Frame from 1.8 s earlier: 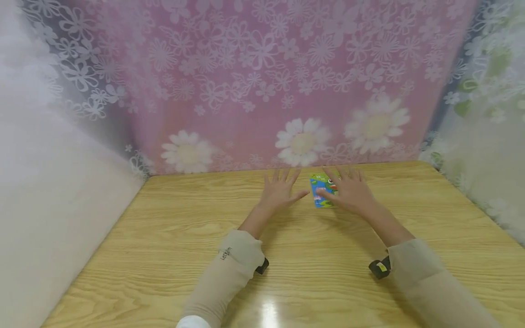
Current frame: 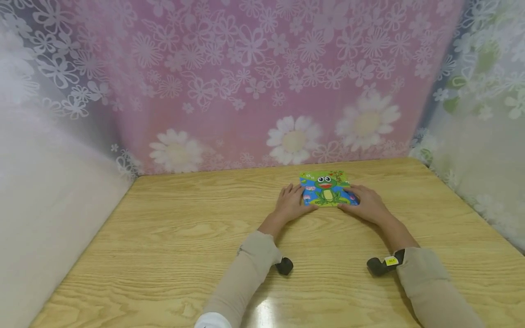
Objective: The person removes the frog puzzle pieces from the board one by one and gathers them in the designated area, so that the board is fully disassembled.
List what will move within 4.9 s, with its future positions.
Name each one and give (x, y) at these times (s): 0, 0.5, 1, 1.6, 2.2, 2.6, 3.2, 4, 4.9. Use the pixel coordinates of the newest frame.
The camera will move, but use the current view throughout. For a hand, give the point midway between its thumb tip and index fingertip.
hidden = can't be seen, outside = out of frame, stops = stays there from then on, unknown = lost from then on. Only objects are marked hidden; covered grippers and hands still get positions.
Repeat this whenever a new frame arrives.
frog puzzle board: (327, 189) (317, 192) (306, 195) (292, 200) (277, 209) (270, 214) (262, 220) (247, 230) (236, 239)
green and blue corner puzzle piece: (308, 178) (299, 181) (289, 184) (276, 188) (262, 196) (256, 200) (247, 205) (232, 214) (221, 221)
frog eyes puzzle piece: (324, 179) (315, 182) (304, 185) (292, 189) (277, 196) (272, 201) (263, 207) (248, 215) (238, 223)
apple tree puzzle piece: (338, 177) (329, 180) (319, 182) (306, 187) (293, 194) (286, 198) (278, 204) (263, 212) (253, 221)
right hand: (346, 196) (337, 199) (328, 203) (315, 209) (302, 219) (296, 223) (288, 231) (274, 243) (265, 253)

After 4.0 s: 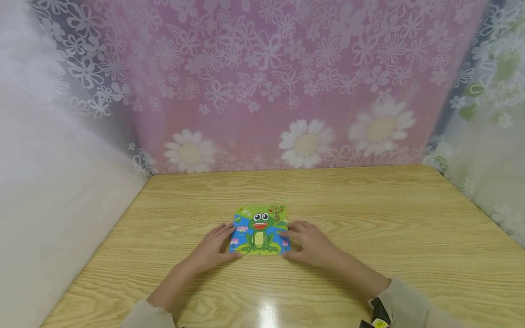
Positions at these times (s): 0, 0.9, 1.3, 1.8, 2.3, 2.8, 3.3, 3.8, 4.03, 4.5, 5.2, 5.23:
frog puzzle board: (260, 231) (249, 239) (246, 242) (243, 246) stops
green and blue corner puzzle piece: (244, 214) (234, 221) (231, 224) (229, 227) stops
frog eyes puzzle piece: (261, 216) (251, 223) (248, 227) (246, 229) stops
apple tree puzzle piece: (277, 213) (267, 221) (265, 224) stops
left hand: (245, 240) (233, 248) (230, 251) (227, 256) (223, 239) (224, 229) stops
right hand: (286, 244) (277, 254) (275, 258) (274, 262) (265, 251) (240, 231) (236, 226) stops

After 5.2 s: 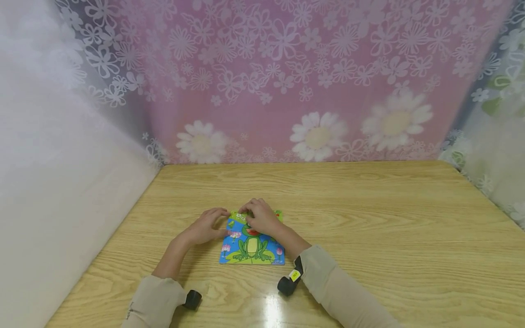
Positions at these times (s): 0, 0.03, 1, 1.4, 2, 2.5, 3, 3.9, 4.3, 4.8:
green and blue corner puzzle piece: (237, 218) (237, 218) (238, 217) (245, 217) (272, 215) (290, 217) (297, 218) stops
right hand: (248, 215) (248, 215) (245, 218) (252, 216) (277, 215) (296, 216) (304, 216) (304, 218) (304, 217) (284, 214)

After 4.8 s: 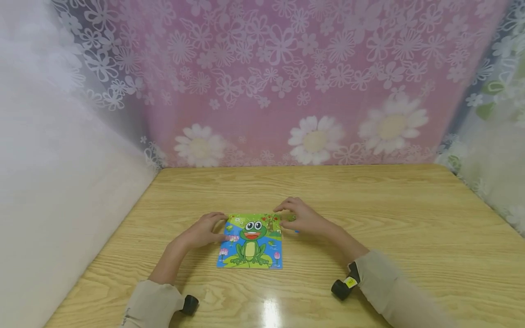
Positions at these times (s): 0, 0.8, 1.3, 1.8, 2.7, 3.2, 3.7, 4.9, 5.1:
right hand: (282, 217) (261, 221) (261, 220) (260, 219) (258, 222) (257, 222) (257, 223) (254, 221) (251, 223)

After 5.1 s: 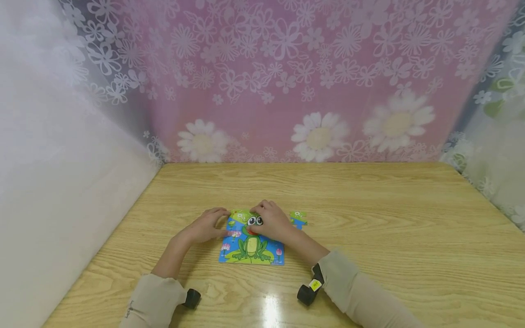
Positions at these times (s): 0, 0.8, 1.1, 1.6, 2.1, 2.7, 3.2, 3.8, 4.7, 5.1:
frog eyes puzzle piece: (255, 220) (254, 219) (256, 217) (272, 214) (297, 213) (321, 214) (324, 217) stops
right hand: (254, 219) (255, 219) (258, 217) (274, 212) (300, 211) (324, 212) (328, 217) (328, 220) (328, 219) (318, 213)

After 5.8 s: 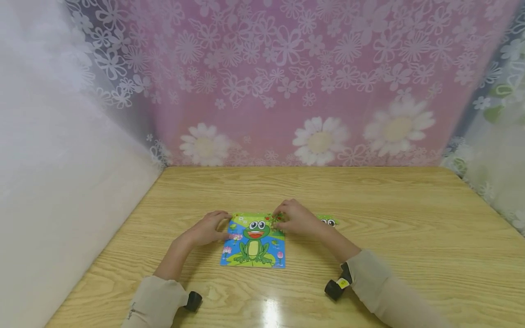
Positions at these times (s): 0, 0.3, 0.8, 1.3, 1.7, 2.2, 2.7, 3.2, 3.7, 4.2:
apple tree puzzle piece: (274, 220) (273, 220) (273, 220) (274, 220) (275, 221) (275, 220) (276, 219) (297, 214) (320, 213) (341, 212)
right hand: (278, 222) (277, 222) (278, 221) (278, 221) (277, 224) (277, 223) (281, 218) (302, 213) (325, 212) (347, 211)

